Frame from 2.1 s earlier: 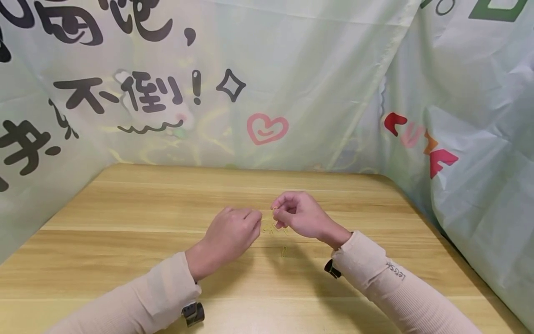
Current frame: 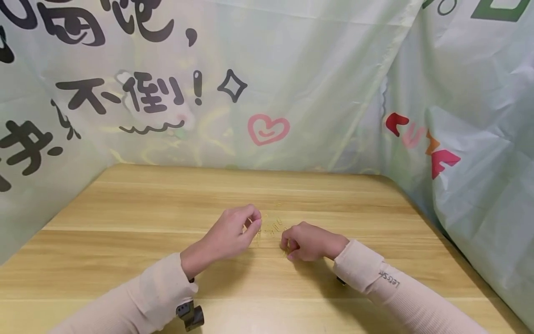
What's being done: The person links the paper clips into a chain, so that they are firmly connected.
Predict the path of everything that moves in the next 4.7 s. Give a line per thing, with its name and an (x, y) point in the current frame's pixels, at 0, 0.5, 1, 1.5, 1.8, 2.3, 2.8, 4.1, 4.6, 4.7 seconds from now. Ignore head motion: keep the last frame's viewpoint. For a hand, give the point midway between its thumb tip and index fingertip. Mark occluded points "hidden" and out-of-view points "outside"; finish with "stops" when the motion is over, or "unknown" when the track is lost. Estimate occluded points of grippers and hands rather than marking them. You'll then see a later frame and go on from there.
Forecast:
yellow paper clip chain: (254, 226) (255, 227) (257, 230) (257, 234) (258, 237) (259, 237) (263, 232) (265, 234) stops
yellow paper clip: (286, 252) (285, 252) (282, 223) (277, 222) (275, 222) (274, 220) (273, 219) hidden hidden hidden
right hand: (292, 257) (295, 253) (283, 226) (278, 226) (276, 224) (275, 221) (280, 218) (291, 235) (299, 238) (300, 239)

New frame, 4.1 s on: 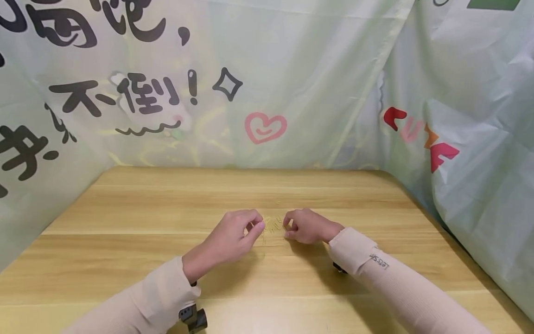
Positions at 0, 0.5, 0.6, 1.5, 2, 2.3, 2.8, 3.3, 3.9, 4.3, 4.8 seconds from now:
yellow paper clip chain: (263, 233) (264, 235) (264, 236) (260, 238) (261, 237) (262, 236) (263, 236) (263, 236) (259, 237) (263, 240) (265, 245)
yellow paper clip: (286, 230) hidden hidden hidden (287, 218) (281, 217) (274, 216) (268, 218) (270, 215) (276, 212) (270, 219)
right hand: (290, 233) (298, 236) (299, 237) (303, 237) (290, 224) (284, 219) (278, 218) (274, 222) (279, 215) (281, 209) (273, 215)

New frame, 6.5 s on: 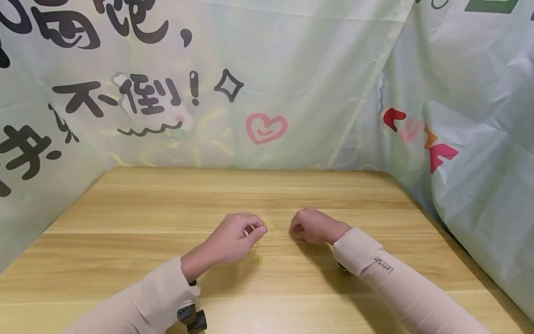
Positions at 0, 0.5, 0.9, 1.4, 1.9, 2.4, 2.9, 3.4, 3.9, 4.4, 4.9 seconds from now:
yellow paper clip: (291, 232) (292, 225) (293, 219) (292, 217) (289, 222) (287, 226) (285, 225) (284, 221) (281, 216) (277, 215) (274, 216)
right hand: (303, 237) (309, 234) (296, 221) (295, 221) (295, 227) (292, 229) (293, 229) (292, 224) (288, 218) (284, 217) (283, 216)

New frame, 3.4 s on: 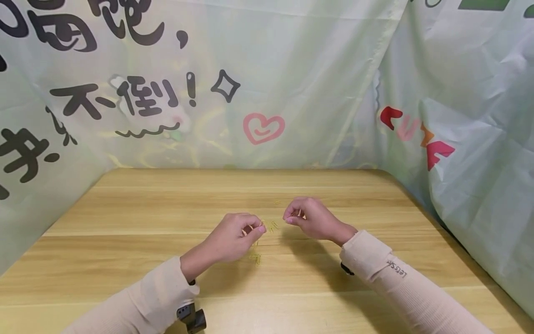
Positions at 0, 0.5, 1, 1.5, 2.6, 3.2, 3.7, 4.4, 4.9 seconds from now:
yellow paper clip: (282, 220) (278, 216) (274, 215) (271, 215) (269, 218) (268, 214) (271, 210) (271, 217) (267, 220)
right hand: (290, 223) (285, 217) (282, 216) (280, 215) (277, 218) (277, 215) (276, 214) (280, 218) (273, 218)

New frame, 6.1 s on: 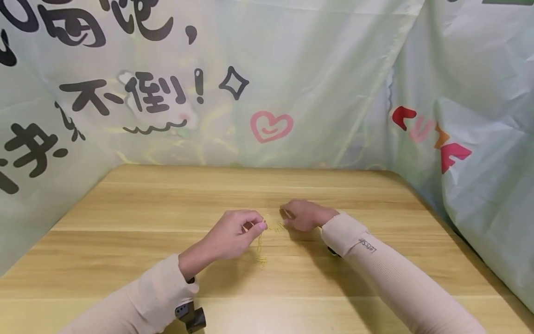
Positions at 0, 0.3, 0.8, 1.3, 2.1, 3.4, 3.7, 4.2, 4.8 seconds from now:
yellow paper clip chain: (259, 245) (261, 247) (263, 248) (263, 248) (262, 251) (262, 252) (264, 254) (271, 252) (267, 254)
yellow paper clip: (283, 223) (289, 228) (291, 227) (294, 227) (284, 218) (279, 218) (282, 215) (278, 224) hidden
left hand: (269, 231) (272, 233) (274, 233) (274, 233) (274, 232) (275, 235) (278, 237) (283, 234) (279, 236)
right hand: (288, 219) (300, 232) (309, 243) (298, 231) (287, 221) (288, 220) (287, 215) (280, 217) (283, 212)

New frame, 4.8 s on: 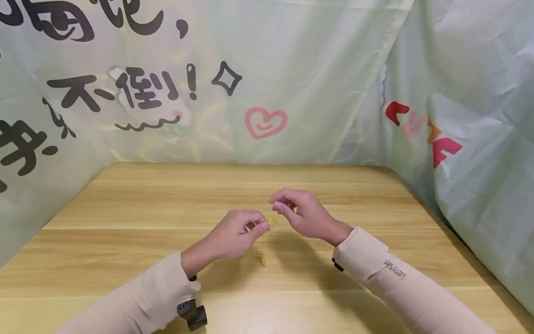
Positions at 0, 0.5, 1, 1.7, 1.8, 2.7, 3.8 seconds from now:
yellow paper clip: (275, 222) (275, 222) (289, 229) hidden hidden (287, 225) (277, 217)
right hand: (276, 208) (282, 226) (303, 231) (303, 234) (304, 233) (291, 227) (284, 220)

